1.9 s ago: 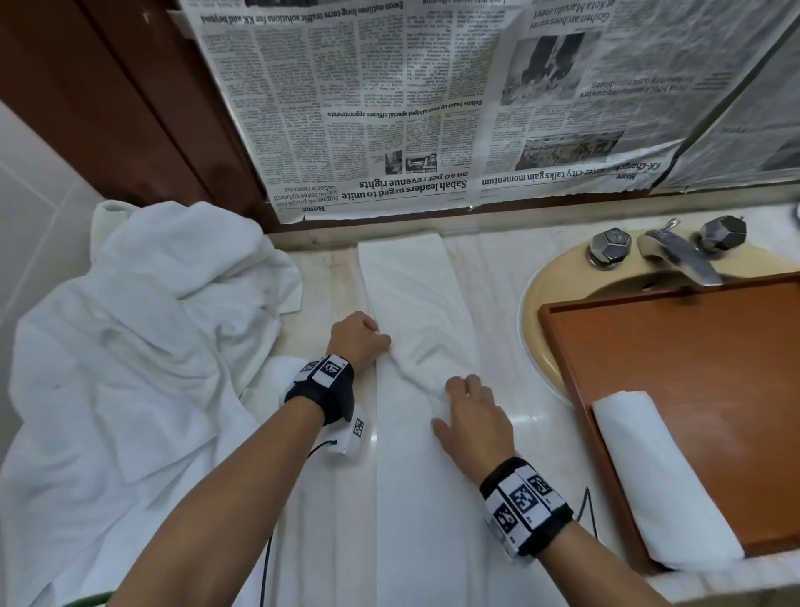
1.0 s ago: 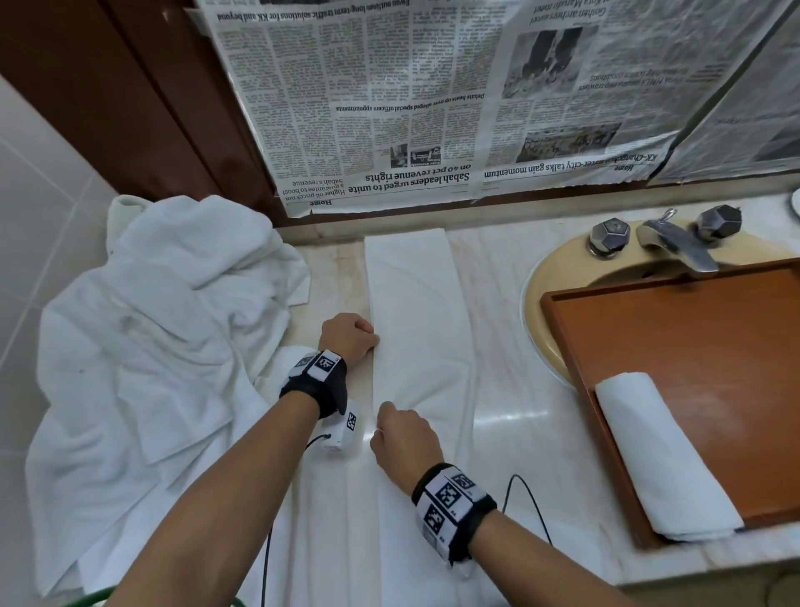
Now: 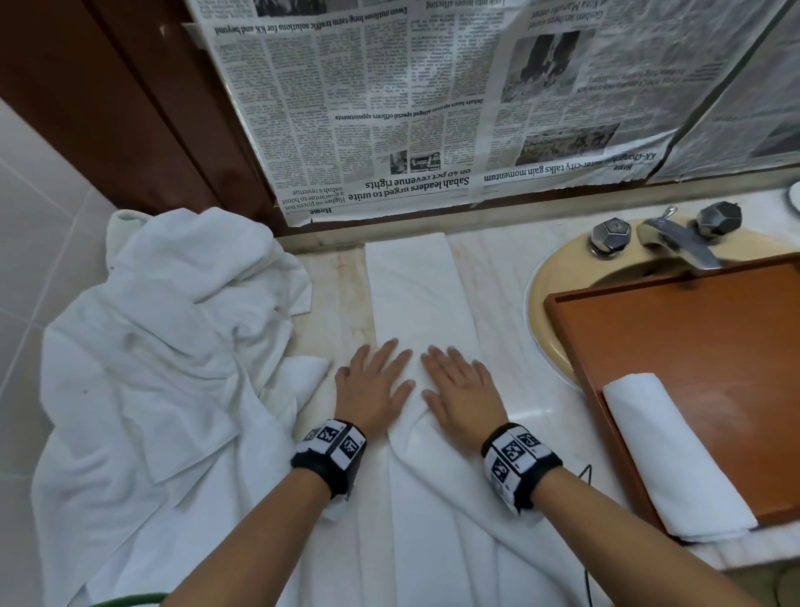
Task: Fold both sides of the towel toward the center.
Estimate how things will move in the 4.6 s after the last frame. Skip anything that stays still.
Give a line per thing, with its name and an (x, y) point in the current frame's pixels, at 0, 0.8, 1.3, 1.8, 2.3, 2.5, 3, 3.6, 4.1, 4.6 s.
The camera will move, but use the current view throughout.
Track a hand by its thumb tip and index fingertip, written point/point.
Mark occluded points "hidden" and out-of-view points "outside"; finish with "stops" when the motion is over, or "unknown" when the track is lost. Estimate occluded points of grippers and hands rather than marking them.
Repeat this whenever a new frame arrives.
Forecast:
folded white hand towel: (428, 413) (431, 389) (431, 374) (435, 387) (435, 421) (439, 426) (445, 440) (443, 450) (446, 446) (452, 445)
left hand: (412, 383)/(406, 350) (401, 327)/(394, 300) (404, 321)/(395, 294) (405, 345)/(395, 320) (402, 420)/(399, 400) (401, 429)/(397, 405) (403, 430)/(395, 399) (409, 446)/(396, 405) stops
right hand: (428, 391)/(428, 357) (423, 313)/(422, 286) (409, 296)/(402, 273) (443, 332)/(449, 329) (442, 484)/(452, 477) (437, 483)/(449, 484) (432, 575)/(436, 563) (500, 515)/(511, 523) (517, 491)/(526, 507) (523, 522)/(526, 532)

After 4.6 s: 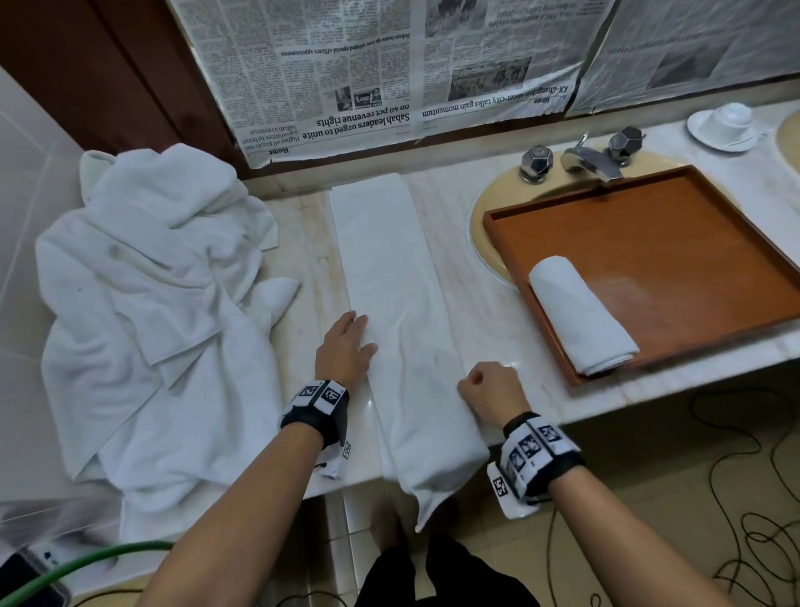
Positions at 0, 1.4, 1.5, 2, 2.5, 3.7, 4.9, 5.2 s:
folded white hand towel: (408, 335) (404, 346) (402, 347) (405, 332) (403, 322) (407, 318) (418, 330) (418, 330)
left hand: (371, 344)/(360, 316) (395, 404)/(377, 367) (397, 400)/(381, 359) (388, 343)/(379, 316) (385, 303)/(373, 278) (371, 325)/(355, 311) (381, 376)/(380, 380) (377, 374)/(374, 377)
right hand: (467, 384)/(470, 392) (444, 418)/(441, 398) (434, 406)/(430, 381) (425, 334)/(423, 305) (402, 291)/(395, 272) (436, 319)/(438, 291) (472, 344)/(482, 340) (479, 340)/(478, 323)

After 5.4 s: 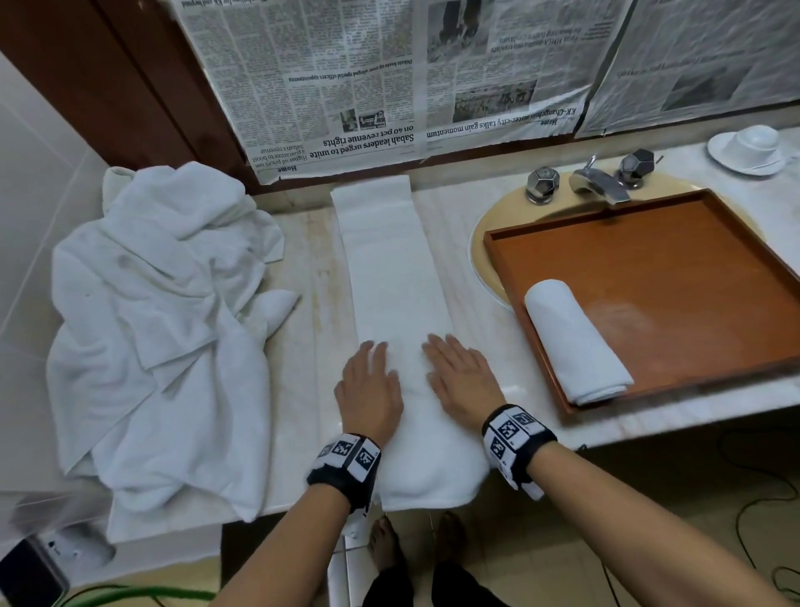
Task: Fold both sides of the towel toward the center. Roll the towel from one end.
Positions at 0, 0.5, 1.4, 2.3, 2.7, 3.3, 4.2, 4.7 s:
folded white hand towel: (408, 348) (404, 345) (402, 315) (402, 317) (398, 323) (397, 328) (401, 332) (402, 332)
left hand: (393, 372)/(384, 344) (388, 395)/(386, 363) (381, 393)/(371, 397) (370, 427)/(367, 411) (368, 427)/(367, 414) (352, 404)/(362, 389) (363, 381)/(361, 392) (359, 385)/(359, 389)
right hand: (433, 373)/(428, 345) (437, 397)/(430, 365) (409, 426)/(415, 410) (392, 446)/(390, 438) (376, 456)/(379, 453) (374, 469)/(372, 464) (436, 398)/(429, 378) (435, 393)/(428, 380)

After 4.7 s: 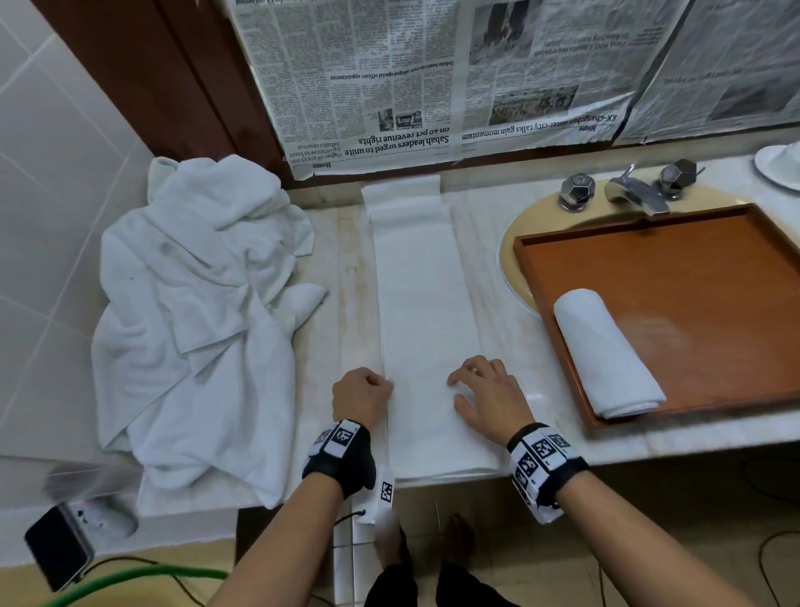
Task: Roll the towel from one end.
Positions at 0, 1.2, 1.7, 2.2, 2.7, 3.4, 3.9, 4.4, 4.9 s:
folded white hand towel: (428, 333) (434, 318) (434, 320) (428, 325) (430, 319) (433, 322) (430, 310) stops
left hand: (382, 382)/(382, 387) (430, 433)/(433, 417) (427, 433)/(424, 430) (411, 430)/(415, 426) (415, 436)/(414, 427) (426, 443)/(419, 430) (410, 398)/(408, 387) (421, 417)/(411, 397) (408, 378)/(401, 380)
right hand: (458, 396)/(451, 382) (478, 457)/(474, 433) (489, 420)/(488, 416) (488, 454)/(485, 439) (482, 416)/(484, 414) (480, 454)/(492, 441) (484, 401)/(481, 386) (479, 405)/(474, 389) (474, 383)/(470, 372)

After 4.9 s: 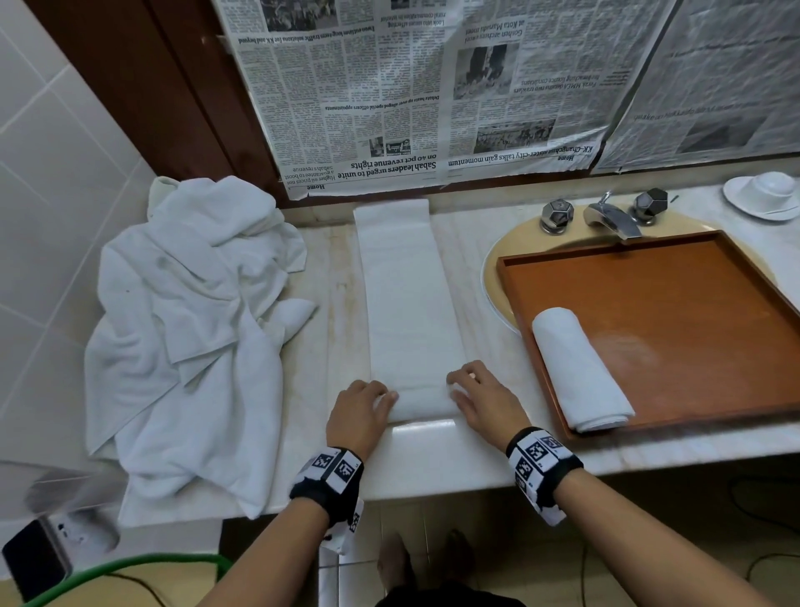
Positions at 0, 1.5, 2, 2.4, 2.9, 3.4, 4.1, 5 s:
folded white hand towel: (411, 320) (416, 326) (418, 332) (417, 338) (420, 344) (421, 345) (425, 357) (422, 365)
left hand: (391, 391)/(385, 393) (407, 412)/(402, 402) (422, 432)/(417, 407) (418, 412)/(411, 397) (426, 431)/(421, 420) (424, 432)/(415, 408) (425, 439)/(422, 419) (430, 442)/(421, 408)
right hand: (455, 397)/(451, 387) (449, 420)/(448, 405) (449, 416)/(443, 399) (439, 422)/(440, 402) (447, 435)/(447, 419) (448, 406)/(444, 404) (446, 423)/(446, 410) (446, 436)/(438, 406)

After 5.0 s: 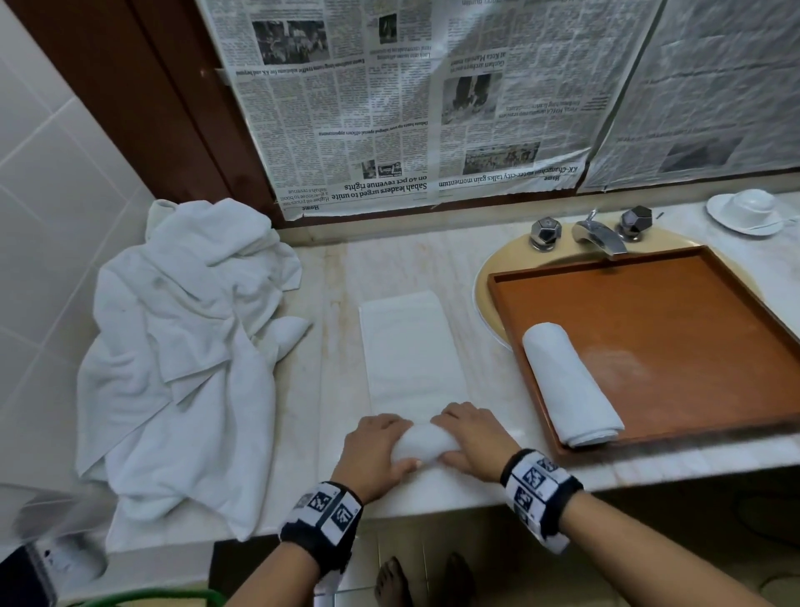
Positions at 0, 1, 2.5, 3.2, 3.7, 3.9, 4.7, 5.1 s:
folded white hand towel: (414, 382) (417, 391) (427, 407) (424, 415) (425, 414) (422, 417) (421, 405) (411, 405)
left hand: (422, 459)/(413, 425) (414, 458)/(414, 426) (425, 459)/(417, 409) (431, 459)/(414, 410) (431, 452)/(415, 408) (426, 442)/(414, 407) (422, 428)/(411, 388) (417, 410)/(412, 395)
right hand: (438, 454)/(430, 422) (431, 462)/(433, 417) (436, 449)/(454, 432) (442, 452)/(449, 412) (444, 450)/(452, 419) (447, 446)/(445, 399) (439, 429)/(433, 388) (421, 419)/(424, 372)

